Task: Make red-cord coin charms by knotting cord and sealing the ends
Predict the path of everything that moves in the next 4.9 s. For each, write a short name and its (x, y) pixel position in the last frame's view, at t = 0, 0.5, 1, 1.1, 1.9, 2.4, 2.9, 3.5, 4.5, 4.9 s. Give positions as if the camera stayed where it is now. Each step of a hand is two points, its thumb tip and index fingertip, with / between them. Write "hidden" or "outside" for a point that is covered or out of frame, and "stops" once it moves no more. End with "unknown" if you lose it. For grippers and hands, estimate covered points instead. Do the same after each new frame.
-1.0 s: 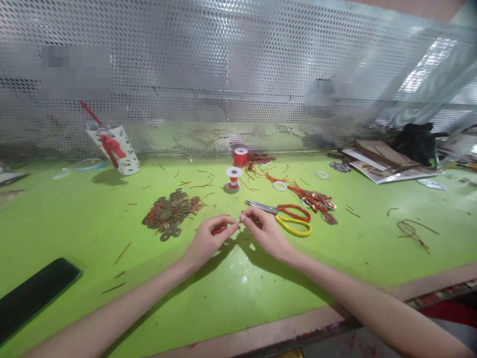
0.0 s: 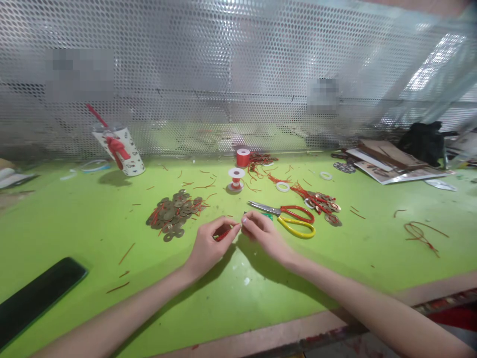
green lighter: (264, 216) (255, 217) hidden hidden hidden hidden hidden (261, 215) (254, 217) (261, 214)

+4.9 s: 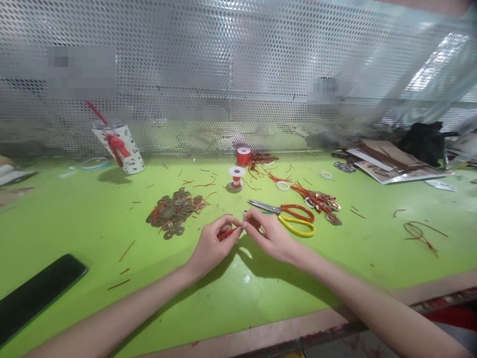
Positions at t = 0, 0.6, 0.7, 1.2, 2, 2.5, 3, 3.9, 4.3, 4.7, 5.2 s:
green lighter: (261, 213) (257, 214) (256, 214) (253, 215) (257, 215) (251, 215) (252, 216) (255, 215) (254, 215) (260, 216) (260, 216)
red-cord coin charm: (226, 233) (225, 233) (225, 233) (227, 235) (226, 236) (225, 232) (223, 233) (228, 226) (228, 226) (220, 230) (229, 221)
left hand: (243, 228)/(241, 231) (242, 227)/(240, 229) (242, 228)/(240, 229) (243, 232)/(243, 230) (242, 231)/(243, 231) (244, 229)/(241, 226) (241, 227)/(239, 229) (237, 220)/(241, 228) (237, 221)/(238, 230) (237, 221)/(237, 227) (235, 214)/(236, 227)
right hand: (244, 224)/(247, 230) (245, 221)/(246, 227) (244, 222)/(246, 228) (246, 225)/(246, 229) (244, 226)/(242, 230) (246, 221)/(247, 225) (246, 221)/(247, 224) (247, 214)/(246, 219) (248, 214)/(251, 219) (258, 208)/(261, 215) (269, 189)/(274, 200)

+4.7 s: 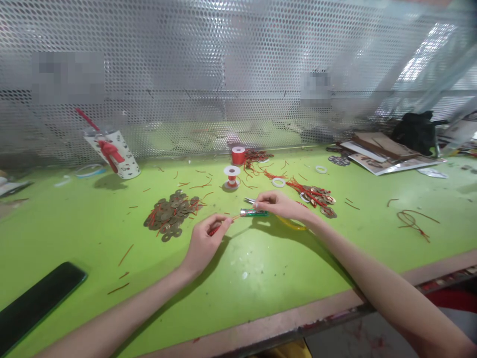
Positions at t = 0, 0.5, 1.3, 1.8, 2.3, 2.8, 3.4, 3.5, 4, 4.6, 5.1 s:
red-cord coin charm: (216, 230) (226, 220) (223, 243) (220, 244) (240, 216) (255, 214) (253, 234) (251, 234) (244, 227) (242, 221) (244, 236)
left hand: (233, 220)/(233, 226) (230, 214)/(233, 226) (228, 245)/(226, 245) (232, 233)/(229, 236) (242, 209)/(249, 226) (252, 189)/(249, 202) (251, 202)/(249, 210) (251, 198)/(247, 209) (246, 195)/(245, 203) (246, 199)/(243, 207) (251, 204)/(244, 210)
right hand: (253, 206)/(257, 212) (263, 187)/(269, 197) (263, 182)/(262, 191) (259, 188)/(259, 197) (251, 211)/(248, 216) (251, 216)/(249, 218) (258, 213)/(253, 214) (256, 211)/(252, 214) (241, 217)/(237, 216) (244, 209)/(243, 218) (251, 211)/(250, 213)

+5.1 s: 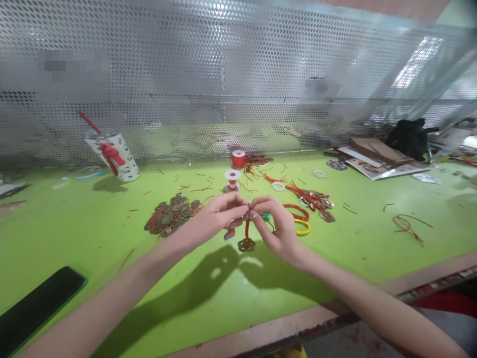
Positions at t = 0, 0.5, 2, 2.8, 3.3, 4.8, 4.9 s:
red-cord coin charm: (247, 240) (248, 228) (256, 244) (259, 234) (259, 235) (263, 216) (264, 215)
left hand: (254, 209)/(247, 214) (248, 207)/(246, 212) (249, 212)/(253, 213) (249, 207)/(246, 207) (246, 211)/(253, 213) (244, 207)/(244, 201) (245, 207)/(244, 205)
right hand: (253, 215)/(252, 218) (254, 211)/(253, 214) (248, 204)/(250, 213) (250, 202)/(250, 209) (251, 202)/(252, 210) (251, 210)/(248, 209) (253, 210)/(249, 208)

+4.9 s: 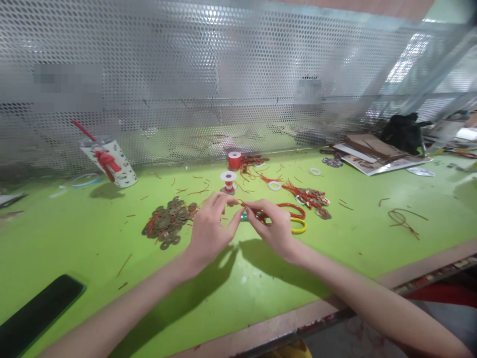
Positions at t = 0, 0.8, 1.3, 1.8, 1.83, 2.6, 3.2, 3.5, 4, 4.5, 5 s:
red-cord coin charm: (259, 216) (253, 216) (248, 212) (249, 214) (249, 214) (252, 217) stops
left hand: (240, 209)/(239, 206) (238, 209)/(239, 212) (236, 211)/(237, 214) (237, 213)/(242, 215) (237, 213)/(242, 215) (233, 218)/(236, 219) (233, 216)/(236, 220) (235, 217)/(236, 218) (233, 218)/(234, 219) (234, 217)/(230, 218) (233, 218)/(237, 217)
right hand: (248, 211)/(244, 209) (243, 214)/(241, 214) (241, 211)/(240, 213) (240, 211)/(239, 216) (240, 211)/(239, 216) (240, 217)/(240, 222) (240, 217)/(239, 222) stops

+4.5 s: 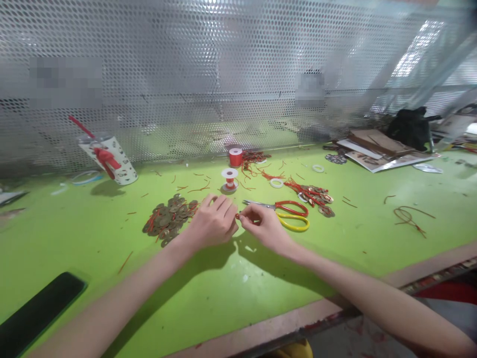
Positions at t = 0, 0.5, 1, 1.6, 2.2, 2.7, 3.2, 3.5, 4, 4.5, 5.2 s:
red-cord coin charm: (251, 219) (251, 217) (251, 216) (251, 217) (247, 215) (246, 214) (242, 214) (243, 214) (251, 221) (245, 227) (237, 227)
left hand: (235, 215)/(231, 216) (234, 216)/(238, 215) (238, 222)/(235, 215) (231, 208)/(227, 217) (239, 218)/(242, 216) (235, 212)/(235, 214) (229, 208)/(227, 211) (227, 209)/(225, 213) (226, 207)/(222, 213) (231, 203)/(229, 213) (219, 198)/(212, 206)
right hand: (242, 221)/(242, 223) (242, 218)/(241, 221) (241, 216)/(240, 219) (238, 215)/(237, 218) (239, 215)/(237, 222) (238, 213)/(240, 222) (239, 212)/(242, 220) (239, 211)/(241, 220) (249, 197)/(240, 212) (239, 213)/(231, 230) (234, 226)/(239, 244)

